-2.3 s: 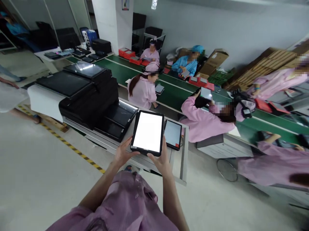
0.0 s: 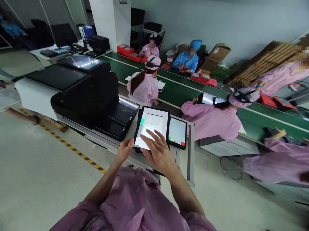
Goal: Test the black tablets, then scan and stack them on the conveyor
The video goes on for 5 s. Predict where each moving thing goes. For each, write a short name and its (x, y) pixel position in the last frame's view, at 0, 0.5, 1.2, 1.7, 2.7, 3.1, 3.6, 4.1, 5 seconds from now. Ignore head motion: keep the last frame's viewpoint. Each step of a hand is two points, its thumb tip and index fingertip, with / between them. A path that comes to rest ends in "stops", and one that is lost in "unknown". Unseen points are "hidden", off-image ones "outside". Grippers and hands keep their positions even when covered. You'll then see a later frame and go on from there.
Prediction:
left hand: (134, 138)/(132, 146) (134, 137)/(133, 147) (134, 137)/(135, 143) (136, 128)/(139, 126) (143, 125)/(142, 118) (137, 123)/(141, 122) (132, 139)/(136, 133) (132, 141)/(137, 133) (131, 142)/(137, 132)
right hand: (142, 148)/(138, 135) (148, 145)/(146, 131) (164, 133)/(161, 125) (163, 130)/(158, 124) (155, 136)/(150, 126) (169, 130)/(163, 124) (166, 130)/(159, 126) (170, 129)/(164, 122) (171, 124)/(166, 119)

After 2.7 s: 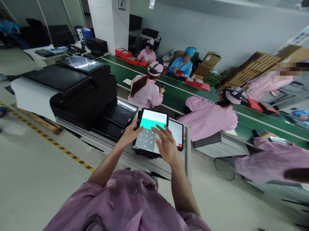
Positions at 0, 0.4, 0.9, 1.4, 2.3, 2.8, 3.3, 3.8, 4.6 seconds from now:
left hand: (142, 126)/(141, 120) (137, 125)/(140, 123) (132, 141)/(136, 135) (132, 143)/(136, 135) stops
right hand: (155, 137)/(150, 128) (168, 132)/(162, 126) (165, 131)/(159, 127) (169, 130)/(164, 124) (170, 126)/(165, 120) (171, 125)/(168, 120) (163, 125)/(163, 118) (163, 123)/(162, 117) (164, 125)/(157, 124)

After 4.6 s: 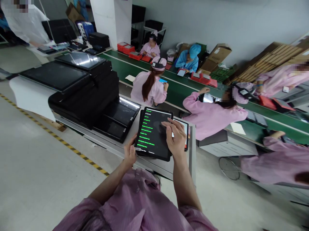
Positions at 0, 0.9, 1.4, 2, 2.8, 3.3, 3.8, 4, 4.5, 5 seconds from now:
black tablet: (154, 133) (183, 134) stops
left hand: (132, 146)/(138, 134) (140, 139)/(138, 130) (140, 137)/(140, 133) (140, 137)/(139, 133) (141, 136)/(140, 130) (143, 134)/(143, 129) (143, 133)/(141, 129) (144, 133)/(143, 130) (146, 153)/(140, 135) (148, 156)/(141, 137)
right hand: (168, 126)/(160, 124) (196, 136)/(193, 132) (190, 132)/(190, 131) (189, 134)/(189, 133) unknown

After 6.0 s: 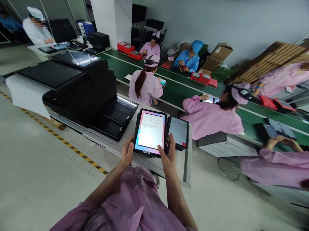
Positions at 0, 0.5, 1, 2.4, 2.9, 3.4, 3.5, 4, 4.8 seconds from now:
left hand: (132, 142)/(136, 136) (132, 144)/(137, 137) (132, 144)/(137, 137) (134, 128)/(138, 129) (140, 129)/(140, 124) (136, 129)/(138, 125) (134, 130)/(137, 127) (131, 138)/(128, 155) (132, 148)/(126, 161)
right hand: (159, 145)/(171, 133) (138, 148)/(135, 136) (151, 143)/(149, 133) (161, 132)/(155, 127) (150, 139)/(144, 133) (160, 132)/(156, 127) (161, 132)/(156, 127) (164, 132)/(158, 128) (160, 125)/(157, 120)

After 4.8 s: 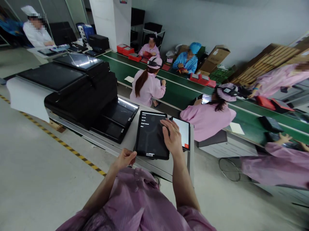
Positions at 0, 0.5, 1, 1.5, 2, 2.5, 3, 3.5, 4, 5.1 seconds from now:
black tablet: (153, 135) (153, 135) (153, 135) (153, 135) (153, 135) (153, 135) (155, 134) (178, 136) (182, 131) (184, 132)
left hand: (135, 151)/(129, 164) (136, 152)/(132, 163) (136, 151)/(134, 162) (136, 150)/(134, 162) (136, 151)/(133, 164) (133, 136)/(134, 141) (142, 128)/(140, 135) (155, 129)/(154, 133) (142, 129)/(141, 130) (142, 126)/(142, 127)
right hand: (163, 127)/(159, 122) (171, 128)/(170, 122) (170, 129)/(166, 125) (167, 123)/(161, 119) (168, 128)/(161, 123) (163, 129)/(157, 126) (170, 134)/(168, 130) (189, 138)/(188, 135) (191, 132)/(193, 131) (162, 124)/(165, 116)

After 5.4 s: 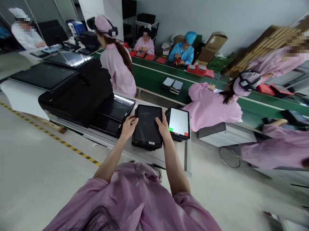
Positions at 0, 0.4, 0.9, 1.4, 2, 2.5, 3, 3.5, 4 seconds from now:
left hand: (137, 118)/(138, 120) (143, 146)/(136, 127) (142, 143)/(136, 128) (142, 143)/(135, 128) (142, 145)/(135, 129) (135, 138)/(134, 130) (133, 140)/(135, 133) stops
right hand: (156, 117)/(162, 111) (156, 134)/(163, 124) (153, 135)/(160, 122) (150, 142)/(163, 127) (149, 144)/(163, 130) (161, 143)/(159, 136) (156, 144)/(149, 139) (154, 143)/(149, 137) (153, 131)/(149, 125)

